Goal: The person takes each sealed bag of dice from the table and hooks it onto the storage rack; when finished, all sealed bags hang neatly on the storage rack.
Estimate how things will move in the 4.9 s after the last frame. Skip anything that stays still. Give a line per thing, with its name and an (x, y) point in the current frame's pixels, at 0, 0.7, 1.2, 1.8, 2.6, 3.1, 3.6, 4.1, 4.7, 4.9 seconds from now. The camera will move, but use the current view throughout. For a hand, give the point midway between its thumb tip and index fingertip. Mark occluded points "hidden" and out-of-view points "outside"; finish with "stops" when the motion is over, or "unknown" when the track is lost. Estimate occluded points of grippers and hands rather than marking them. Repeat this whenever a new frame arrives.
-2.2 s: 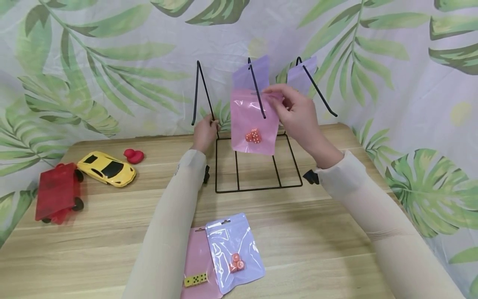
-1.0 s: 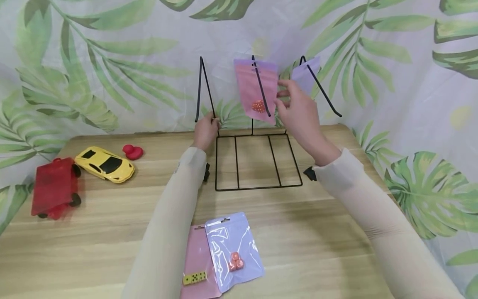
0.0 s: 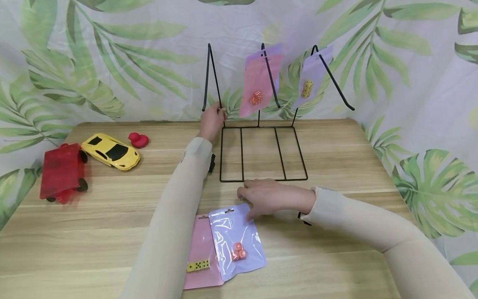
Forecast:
purple bag with red dice: (237, 242) (245, 232) (290, 169) (336, 136) (315, 98) (315, 90) (314, 87) stops
right hand: (235, 209) (242, 204) (293, 161) (354, 112) (326, 74) (324, 65) (324, 65) (306, 132) (238, 204) (225, 213)

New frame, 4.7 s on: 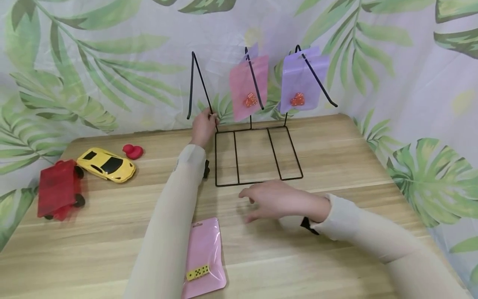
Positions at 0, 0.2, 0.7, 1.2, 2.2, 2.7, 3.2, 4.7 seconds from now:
pink bag with yellow dice: (203, 257) (203, 257) (204, 257) (205, 254) (262, 144) (257, 135) (262, 138) (248, 104)
right hand: (234, 207) (221, 217) (202, 223) (202, 220) (281, 124) (271, 114) (276, 116) (261, 87)

